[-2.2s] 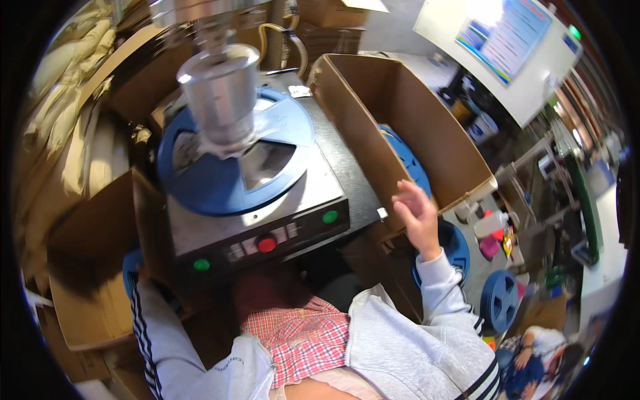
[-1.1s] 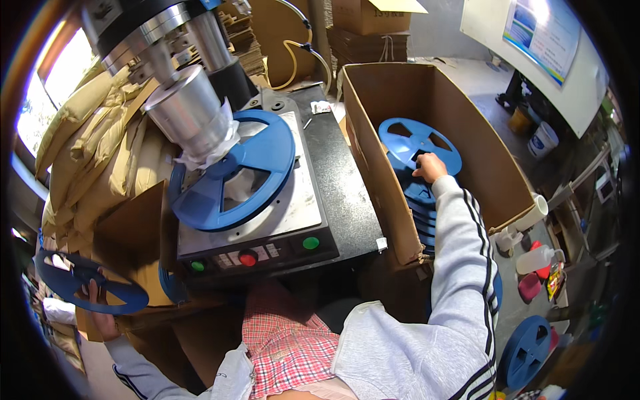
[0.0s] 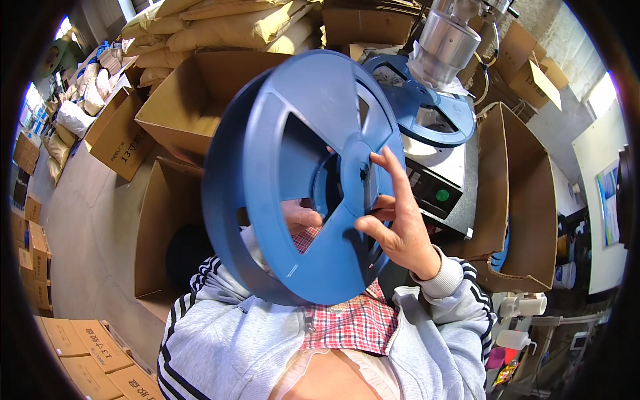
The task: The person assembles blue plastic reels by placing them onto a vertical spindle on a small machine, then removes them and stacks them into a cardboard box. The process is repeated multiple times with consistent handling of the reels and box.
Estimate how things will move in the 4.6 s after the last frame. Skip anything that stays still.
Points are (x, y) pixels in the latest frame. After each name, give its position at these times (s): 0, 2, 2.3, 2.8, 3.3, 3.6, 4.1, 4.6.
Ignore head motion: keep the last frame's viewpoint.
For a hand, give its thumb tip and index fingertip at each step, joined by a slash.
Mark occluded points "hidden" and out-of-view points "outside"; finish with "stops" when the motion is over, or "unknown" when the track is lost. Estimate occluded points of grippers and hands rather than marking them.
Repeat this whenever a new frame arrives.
blue plastic reel: (420, 98) (420, 98) (419, 99) (416, 101) (504, 246) (507, 341) (461, 328) (482, 313)
blue reel half with hub: (275, 185) (325, 158) (257, 138) (220, 149) (225, 130) (247, 117) (283, 111) (312, 125)
flat blue reel half: (330, 175) (324, 159) (261, 135) (224, 145) (229, 125) (249, 113) (287, 105) (335, 134)
left hand: (308, 206)/(342, 156) (356, 197)/(367, 127) (254, 158)/(267, 95) (209, 159)/(220, 117) (199, 138)/(225, 100) (258, 106)/(286, 72) (262, 118)/(291, 64) (371, 197)/(371, 98)
right hand: (352, 228)/(387, 150) (374, 193)/(397, 126) (433, 123)/(441, 109) (432, 114)/(439, 91) (498, 278)/(529, 258) (496, 349)/(507, 354) (454, 333)/(464, 339) (438, 242)/(431, 208)

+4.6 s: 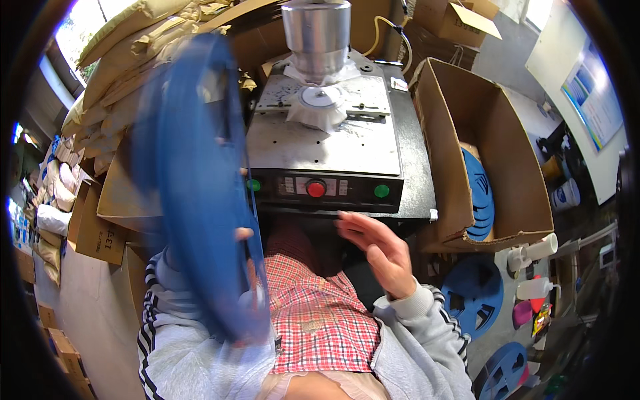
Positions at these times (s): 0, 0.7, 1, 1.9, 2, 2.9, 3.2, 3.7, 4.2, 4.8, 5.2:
blue reel half with hub: (190, 190) (326, 118) (330, 111) (330, 105) (332, 107) (322, 106) stops
flat blue reel half: (210, 190) (326, 114) (330, 107) (329, 102) (330, 103) (321, 102) stops
blue reel half with hub: hidden (190, 184) (190, 184) (190, 184) (190, 184) (190, 184) (190, 184) (207, 193) (188, 168) (113, 207) (127, 200)
flat blue reel half: (476, 185) (476, 185) (476, 185) (476, 185) (476, 185) (476, 185) (476, 185) (476, 185) (476, 185) (456, 172) (470, 145)
left hand: (254, 234)/(225, 146) (324, 126)/(325, 93) (332, 115)/(328, 88) (320, 103)/(321, 96) (319, 101)/(321, 94) (259, 180)/(241, 151) (171, 149)/(166, 142) (229, 196)/(227, 178) (195, 184)/(187, 170) (110, 206)/(106, 195) (123, 199)/(117, 180)
right hand: (364, 249)/(352, 214) (373, 108)/(349, 103) (386, 110)/(361, 105) (349, 112)/(338, 98) (348, 112)/(341, 98) (395, 190)/(414, 168) (427, 201)/(432, 187) (429, 209)/(435, 192) (501, 152)/(506, 146) (459, 183)/(466, 176) (470, 155)/(481, 147)

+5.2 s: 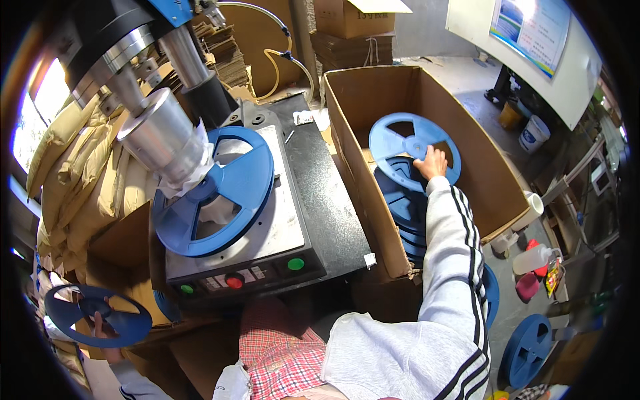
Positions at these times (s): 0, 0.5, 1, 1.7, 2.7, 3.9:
blue reel half with hub: (214, 191) (214, 191) (214, 191) (214, 191) (214, 191) (227, 184)
flat blue reel half: (212, 188) (212, 188) (212, 188) (212, 188) (212, 188) (224, 180)
blue reel half with hub: (98, 315) (116, 354) (175, 354) (168, 345) (170, 346) (124, 347)
flat blue reel half: (414, 150) (234, 234) (192, 344) (214, 339) (186, 337) (137, 333)
left hand: (96, 314)/(87, 296) (133, 381)/(97, 309) (196, 392)/(151, 329) (190, 383)/(151, 320) (178, 381)/(164, 305) (126, 369)/(109, 321)
right hand: (417, 160)/(428, 148) (346, 235)/(342, 179) (221, 374)/(162, 331) (220, 360)/(172, 304) (213, 374)/(174, 308) (238, 186)/(236, 157)

